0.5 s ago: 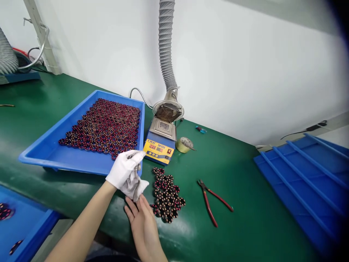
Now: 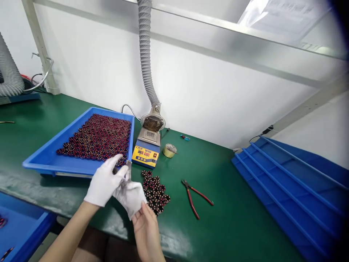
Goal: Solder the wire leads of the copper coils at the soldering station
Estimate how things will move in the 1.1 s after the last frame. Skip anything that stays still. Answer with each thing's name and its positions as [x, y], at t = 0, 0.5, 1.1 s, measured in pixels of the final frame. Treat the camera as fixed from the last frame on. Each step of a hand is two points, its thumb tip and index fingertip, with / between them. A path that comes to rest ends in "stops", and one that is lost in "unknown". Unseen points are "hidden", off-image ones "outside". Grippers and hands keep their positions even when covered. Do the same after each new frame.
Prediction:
left hand: [125, 170]/[125, 163] [152, 233]/[153, 238] outside

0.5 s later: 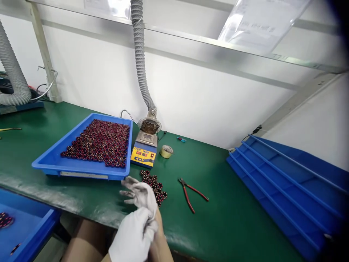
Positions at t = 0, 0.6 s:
left hand: [149, 220]/[150, 226] [176, 260]/[180, 259]

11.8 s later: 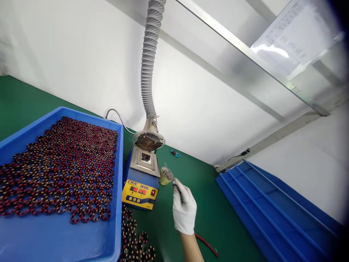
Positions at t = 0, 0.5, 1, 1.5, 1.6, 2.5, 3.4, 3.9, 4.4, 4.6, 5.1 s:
copper-wound ring coil: hidden hidden hidden hidden hidden [184, 206] [176, 198] [171, 200] [169, 202] [170, 201] [176, 198]
right hand: [175, 189]/[174, 180] [179, 183]/[177, 180] [281, 242]/[277, 233] [253, 246]/[239, 251] [221, 219]/[211, 215] [184, 216]/[186, 202] [171, 208]/[169, 187] [179, 203]/[170, 187] [180, 205]/[168, 190] [179, 203]/[170, 189] [188, 199]/[182, 195]

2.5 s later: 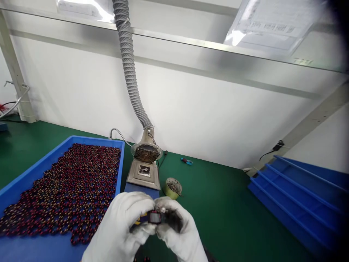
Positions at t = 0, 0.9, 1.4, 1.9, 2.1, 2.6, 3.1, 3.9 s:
copper-wound ring coil: [155, 217] [150, 208] [145, 211] [143, 214] [144, 213] [150, 209] [147, 216] [146, 213]
left hand: [152, 223]/[154, 206] [137, 211]/[148, 201] [131, 202]/[140, 207] [125, 198]/[130, 195] [141, 217]/[149, 206] [143, 221]/[153, 199] [126, 202]/[132, 198] [129, 191]/[133, 187]
right hand: [154, 227]/[158, 212] [144, 220]/[149, 198] [152, 214]/[150, 198] [151, 215]/[145, 201] [151, 213]/[147, 200] [161, 208]/[158, 205] [154, 217]/[149, 202] [142, 220]/[148, 220]

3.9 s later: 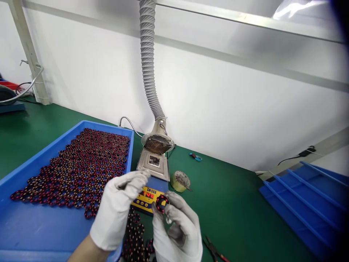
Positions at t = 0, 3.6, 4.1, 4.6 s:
copper-wound ring coil: [162, 203] [156, 160] [175, 154] [131, 188]
right hand: [157, 208]/[166, 210] [163, 159]/[157, 159] [171, 158]/[169, 153] [129, 194]/[133, 180]

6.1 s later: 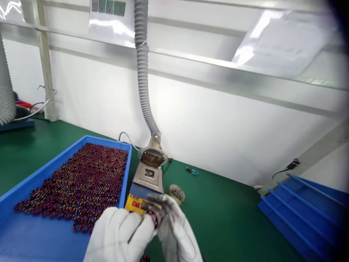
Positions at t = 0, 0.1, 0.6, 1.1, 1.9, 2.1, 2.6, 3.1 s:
copper-wound ring coil: [153, 218] [161, 209] [157, 209] [154, 211] [150, 208] [149, 208] stops
left hand: [141, 230]/[147, 220] [151, 214]/[159, 209] [151, 212]/[158, 200] [149, 212]/[156, 203] [142, 218]/[153, 195] [145, 210]/[151, 209] [139, 202]/[142, 203] [134, 185]/[139, 185]
right hand: [170, 209]/[163, 195] [168, 208]/[163, 199] [155, 214]/[160, 199] [170, 201]/[166, 198] [159, 208]/[154, 199] [151, 207]/[150, 198] [148, 212]/[149, 202] [145, 213]/[149, 215]

